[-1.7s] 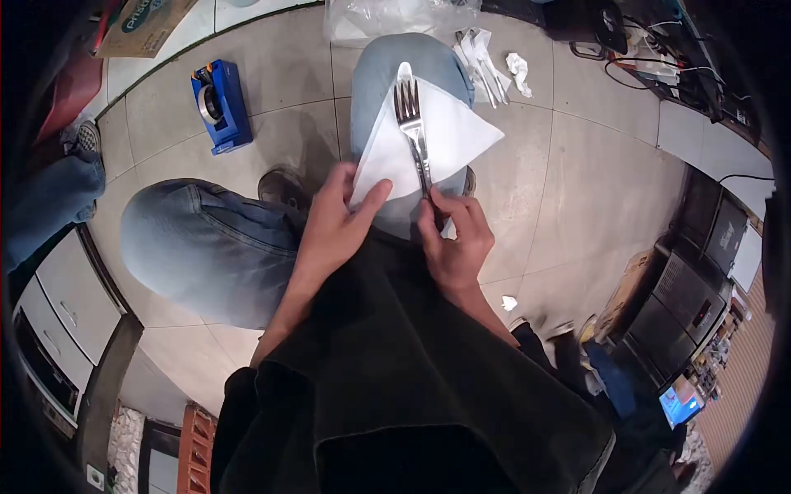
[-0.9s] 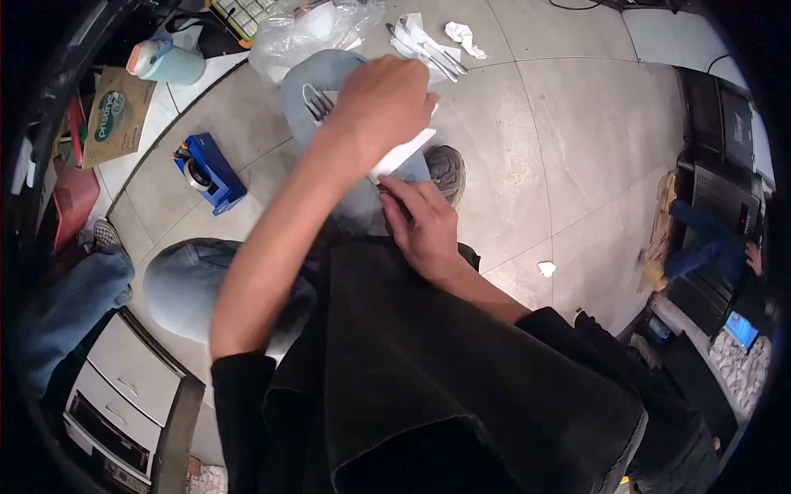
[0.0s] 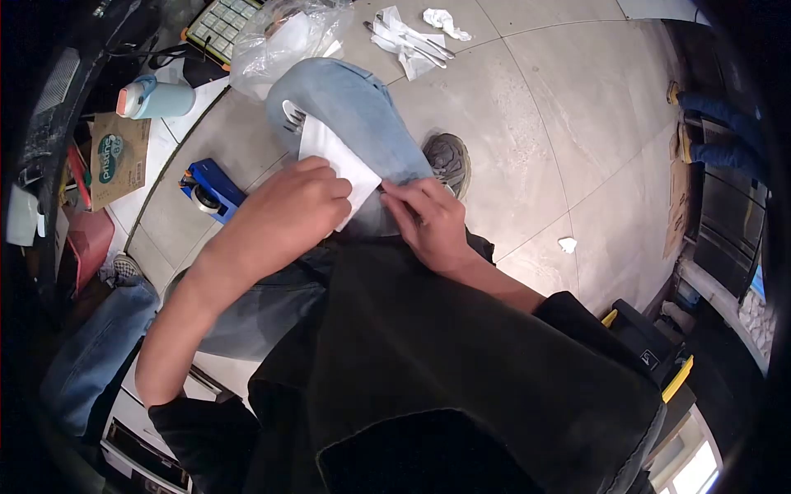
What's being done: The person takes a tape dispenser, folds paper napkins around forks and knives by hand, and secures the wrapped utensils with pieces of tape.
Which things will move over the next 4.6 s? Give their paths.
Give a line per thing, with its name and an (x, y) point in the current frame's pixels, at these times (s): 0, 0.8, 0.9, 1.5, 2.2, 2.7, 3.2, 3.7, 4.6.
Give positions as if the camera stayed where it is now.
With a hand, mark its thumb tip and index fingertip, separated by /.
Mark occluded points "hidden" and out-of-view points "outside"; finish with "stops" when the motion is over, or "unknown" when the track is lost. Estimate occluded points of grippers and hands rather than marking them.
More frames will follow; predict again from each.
white paper napkin: (341, 163) (323, 120) (324, 118) hidden (175, 43) (253, 29) (214, 9) (253, 26) (187, 10)
metal fork and knife: (295, 119) (304, 114) (305, 113) hidden (76, 94) (103, 73) (131, 55) (122, 75) (108, 45)
left hand: (332, 227)/(335, 214) (355, 179)/(360, 173) (360, 180)/(364, 173) (123, 99)/(169, 77) (209, 41)/(230, 20) (233, 38)/outside (218, 47)/(193, 3) (212, 56)/(221, 38) unknown
right hand: (390, 201)/(387, 183) (383, 190)/(391, 187) (387, 186)/(397, 189) (158, 27)/(166, 66) (234, 87)/(219, 80) (284, 44)/(269, 21) (290, 39)/(280, 17) (288, 50)/(275, 28) (282, 35)/(274, 24)

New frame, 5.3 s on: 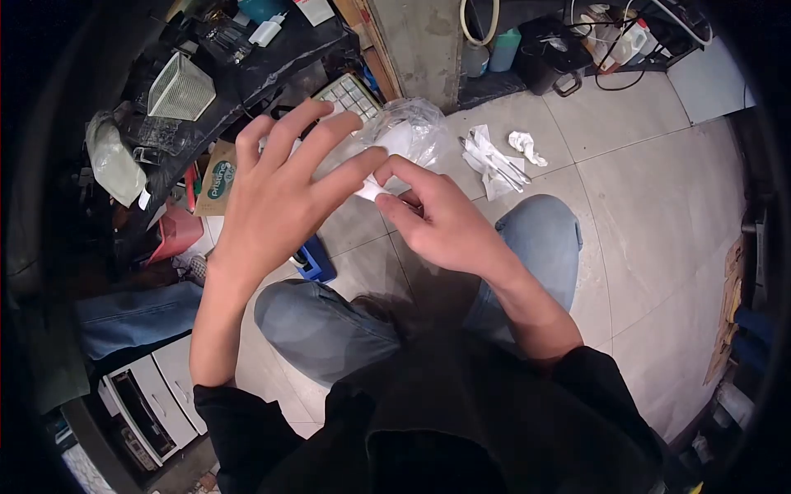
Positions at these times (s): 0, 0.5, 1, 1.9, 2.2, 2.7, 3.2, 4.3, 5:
white paper napkin: (370, 189) (341, 160) (336, 202) (372, 119) (353, 147) (328, 217) (305, 183) (314, 161) (302, 160)
metal fork and knife: (271, 153) (274, 154) (282, 131) (303, 85) (280, 127) (265, 224) (255, 173) (270, 127) (262, 147)
left hand: (337, 184)/(353, 170) (324, 193)/(313, 143) (325, 208)/(330, 185) (331, 225)/(279, 169) (316, 160)/(220, 104) (357, 204)/(354, 201) (331, 226)/(346, 201) (334, 201)/(332, 194) (335, 199)/(323, 194)
right hand: (385, 206)/(384, 192) (386, 203)/(386, 190) (376, 219)/(375, 210) (370, 183)/(378, 208) (375, 196)/(380, 207) (367, 233)/(371, 227) (364, 222)/(360, 219) (359, 185)/(362, 211) (348, 198)/(359, 214)

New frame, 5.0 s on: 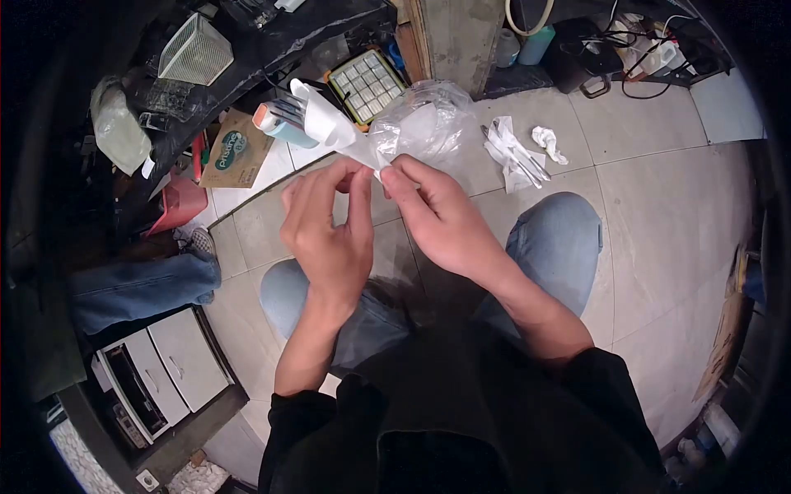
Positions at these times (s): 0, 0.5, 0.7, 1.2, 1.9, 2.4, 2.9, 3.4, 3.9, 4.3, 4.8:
white paper napkin: (336, 130) (329, 143) (323, 141) (316, 161) (317, 166) (332, 183) (354, 126) (338, 130) (325, 140) (326, 147) (320, 152)
metal fork and knife: (290, 111) (280, 119) (275, 116) (279, 100) (268, 123) (295, 147) (321, 90) (306, 91) (293, 110) (287, 115) (280, 122)
left hand: (370, 176)/(358, 170) (334, 161)/(345, 164) (310, 159)/(333, 160) (279, 160)/(311, 160) (294, 167)/(298, 168) (327, 188)/(333, 173) (269, 219)/(271, 221) (310, 257)/(313, 261) (312, 270)/(315, 268) (319, 270)/(321, 270) (320, 278)/(320, 278)
right hand: (385, 177)/(392, 195) (380, 183)/(388, 191) (374, 183)/(378, 191) (364, 183)/(354, 220) (349, 189)/(342, 218) (354, 179)/(365, 238) (367, 132)/(387, 200) (356, 126)/(371, 193) (341, 135)/(358, 201) (339, 142)/(358, 206) (337, 146)/(358, 209)

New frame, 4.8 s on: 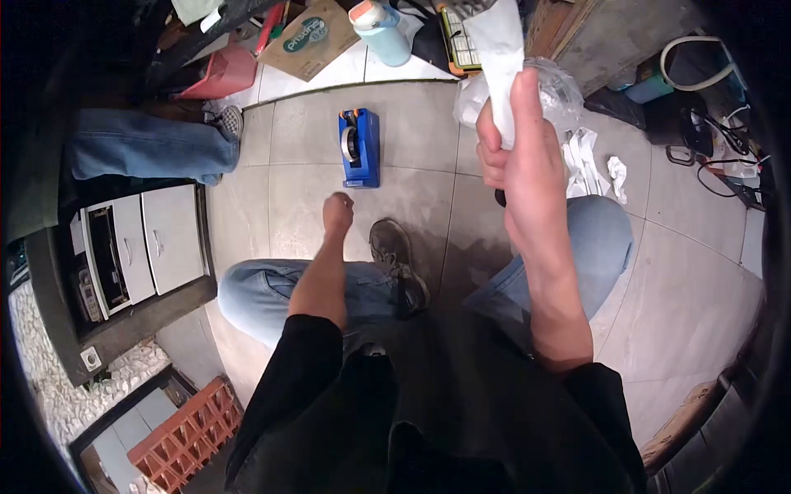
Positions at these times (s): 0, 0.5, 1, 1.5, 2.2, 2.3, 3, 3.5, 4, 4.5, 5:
white paper napkin: (501, 64) (514, 64) (507, 69) (458, 73) (509, 101) (517, 109) (642, 181) (590, 159) (583, 152) (625, 220) (616, 263)
metal fork and knife: (472, 6) (495, 5) (444, 41) (408, 63) (498, 39) (517, 39) (639, 152) (584, 137) (572, 134) (641, 208) (586, 266)
bunch of napkin-wrapped cutlery: (582, 162) (582, 162) (582, 162) (582, 162) (582, 162) (582, 162) (582, 162) (582, 162) (579, 156) (629, 224) (619, 265)
crumpled white tissue: (617, 177) (617, 177) (617, 177) (617, 177) (617, 177) (617, 177) (617, 177) (617, 177) (617, 177) (617, 177) (629, 158)
left hand: (348, 199)/(348, 199) (379, 104)/(357, 65) (519, 108)/outside (493, 99)/(407, 9) (504, 115)/(497, 90) (506, 119)/(494, 121) (267, 139)/(263, 129) (341, 168)/(315, 158) (502, 184)/(536, 172) (615, 233)/(615, 214) (632, 194)/(635, 178)
right hand: (529, 71)/(504, 148) (541, 84)/(522, 170) (534, 109)/(489, 135) (505, 115)/(485, 142) (539, 108)/(529, 188) (546, 116)/(538, 205) (631, 200)/(633, 201) (584, 179)/(599, 171) (581, 179)/(591, 174) (609, 225)/(606, 218) (606, 260)/(600, 252)

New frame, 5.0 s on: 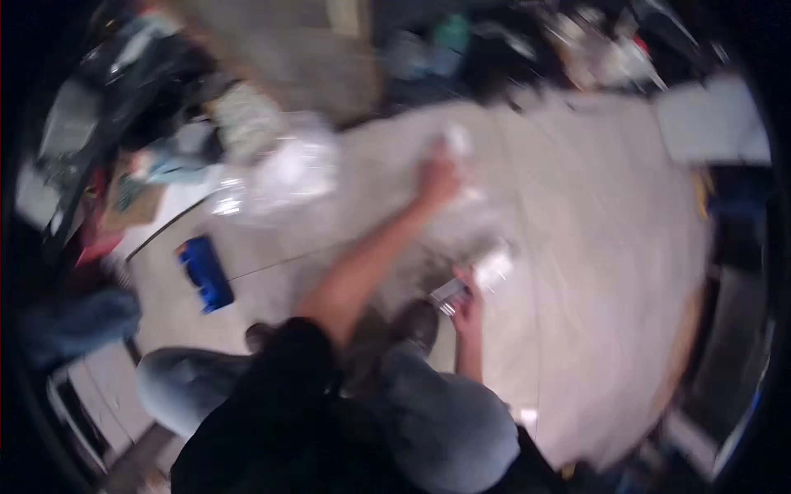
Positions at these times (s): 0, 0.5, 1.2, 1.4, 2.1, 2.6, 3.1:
white paper napkin: (491, 269) (477, 279) (445, 266) (441, 272) hidden hidden hidden
metal fork and knife: (452, 291) (450, 308) (421, 293) (416, 300) hidden hidden hidden
bunch of napkin-wrapped cutlery: (486, 277) (431, 328) (366, 311) (355, 317) hidden hidden hidden
crumpled white tissue: (456, 142) (305, 264) hidden hidden hidden (106, 274) hidden
left hand: (472, 183)/(468, 161) (289, 280)/(282, 262) (134, 298)/(138, 297) (139, 272)/(138, 272) (85, 276)/(79, 266) (107, 297)/(99, 282) (164, 316)/(163, 320)
right hand: (471, 275)/(467, 265) (461, 284)/(462, 271) (420, 273)/(427, 264) (409, 268)/(415, 263) (372, 257)/(377, 254) (391, 261)/(391, 259) (389, 258)/(387, 258)

